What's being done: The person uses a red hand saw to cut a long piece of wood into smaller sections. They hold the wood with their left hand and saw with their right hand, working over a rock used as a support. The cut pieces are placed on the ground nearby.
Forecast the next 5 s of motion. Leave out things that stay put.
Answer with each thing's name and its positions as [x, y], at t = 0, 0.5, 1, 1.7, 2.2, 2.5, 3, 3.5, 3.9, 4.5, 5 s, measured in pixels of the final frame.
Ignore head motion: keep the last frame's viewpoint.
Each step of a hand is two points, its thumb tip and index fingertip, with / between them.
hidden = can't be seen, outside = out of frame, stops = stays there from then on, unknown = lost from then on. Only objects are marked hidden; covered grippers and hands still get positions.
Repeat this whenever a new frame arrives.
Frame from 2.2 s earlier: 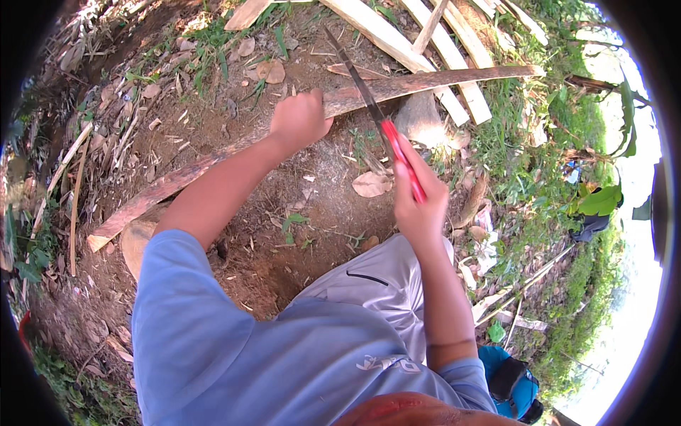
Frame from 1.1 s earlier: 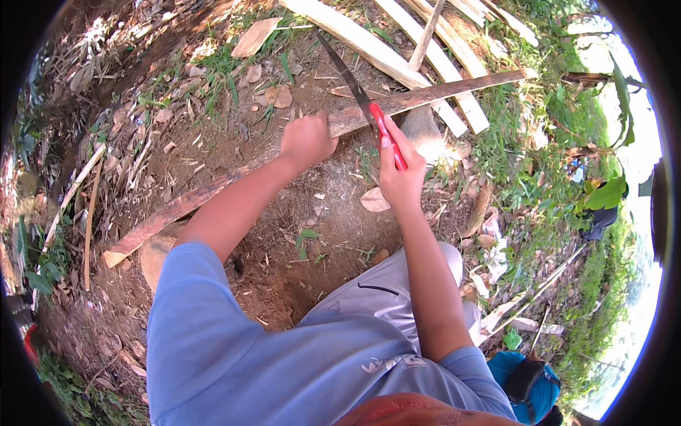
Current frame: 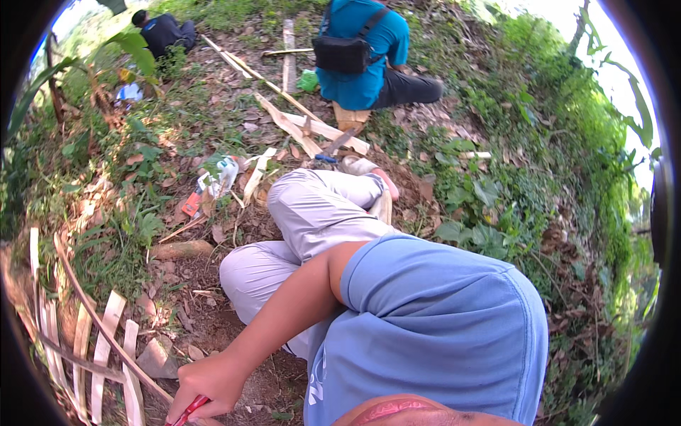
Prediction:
red-handled hand saw: [189, 410] [481, 150] [581, 200] [352, 131] [149, 340] [155, 401] [179, 402] [199, 364] [182, 383] [191, 383] [195, 370]
long bark-covered wood slat: [160, 392] [90, 297] [78, 283] [203, 416] [204, 414] [204, 414] [204, 414] [217, 417] [213, 418] [207, 415] [202, 413]
left hand: [181, 368]/[175, 376] [182, 331]/[172, 338] [178, 329]/[169, 336] [207, 413]/[205, 423] [207, 407]/[207, 416] [205, 404]/[206, 414] [206, 405]/[206, 414] [205, 402]/[205, 413] [202, 403]/[203, 413] [207, 405]/[207, 414] [206, 407]/[205, 415]
right hand: [200, 417]/[180, 418] [488, 153]/[488, 144] [569, 202]/[574, 197] [381, 121]/[370, 110] [174, 314]/[157, 293] [167, 382]/[156, 378] [197, 378]/[179, 382] [219, 340]/[202, 332] [198, 358]/[183, 358] [210, 356]/[191, 358] [222, 342]/[204, 344]

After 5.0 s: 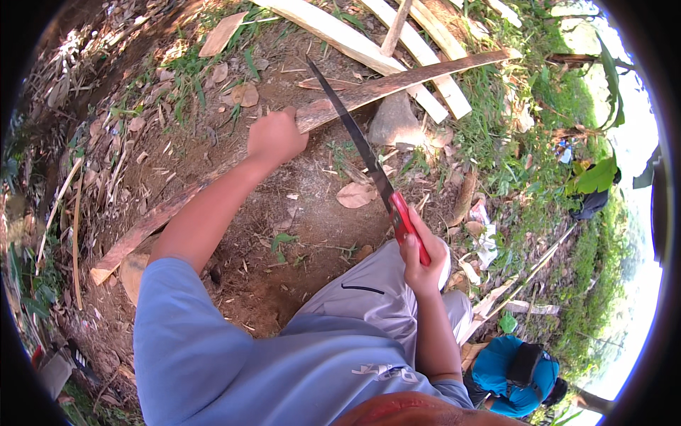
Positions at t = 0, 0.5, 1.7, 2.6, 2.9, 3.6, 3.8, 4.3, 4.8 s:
red-handled hand saw: [378, 174] [354, 133] [338, 101] [369, 153] [344, 117] [401, 222] [412, 211] [333, 107] [367, 162]
right hand: [408, 237]/[411, 212] [380, 189]/[382, 161] [365, 144]/[367, 119] [399, 202]/[401, 170] [366, 163]/[369, 133] [434, 300]/[441, 270] [447, 282]/[453, 250] [349, 155]/[356, 127] [391, 229]/[395, 206]

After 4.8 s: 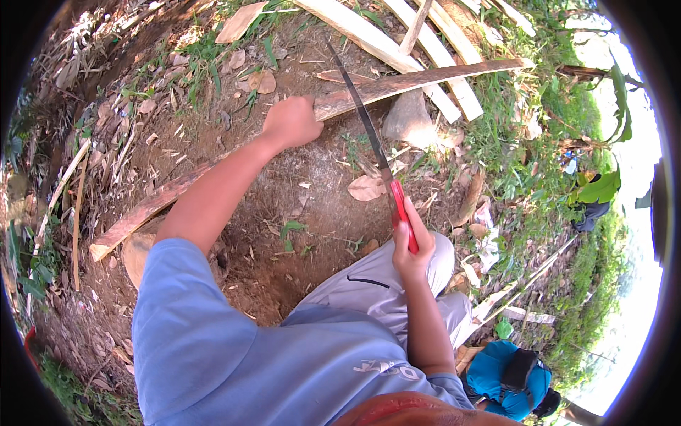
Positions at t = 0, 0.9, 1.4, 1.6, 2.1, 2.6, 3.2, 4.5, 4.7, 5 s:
red-handled hand saw: [380, 155] [406, 223] [398, 254] [400, 256] [399, 230] [363, 140] [376, 186] [353, 108] [362, 142] [392, 245]
long bark-covered wood slat: [308, 111] [298, 111] [300, 135] [308, 136] [312, 131] [313, 140] stops
left hand: [313, 124]/[306, 113] [301, 120]/[295, 110] [301, 145]/[295, 132] [311, 141]/[309, 124] [314, 142]/[312, 131] [315, 144]/[314, 134] stops
right hand: [400, 223]/[405, 200] [422, 287]/[430, 260] [408, 326]/[416, 303] [410, 325]/[418, 301] [410, 302]/[421, 277] [385, 190]/[390, 162] [396, 250]/[402, 226] [371, 161]/[377, 132] [380, 209]/[388, 184] [408, 323]/[415, 304]

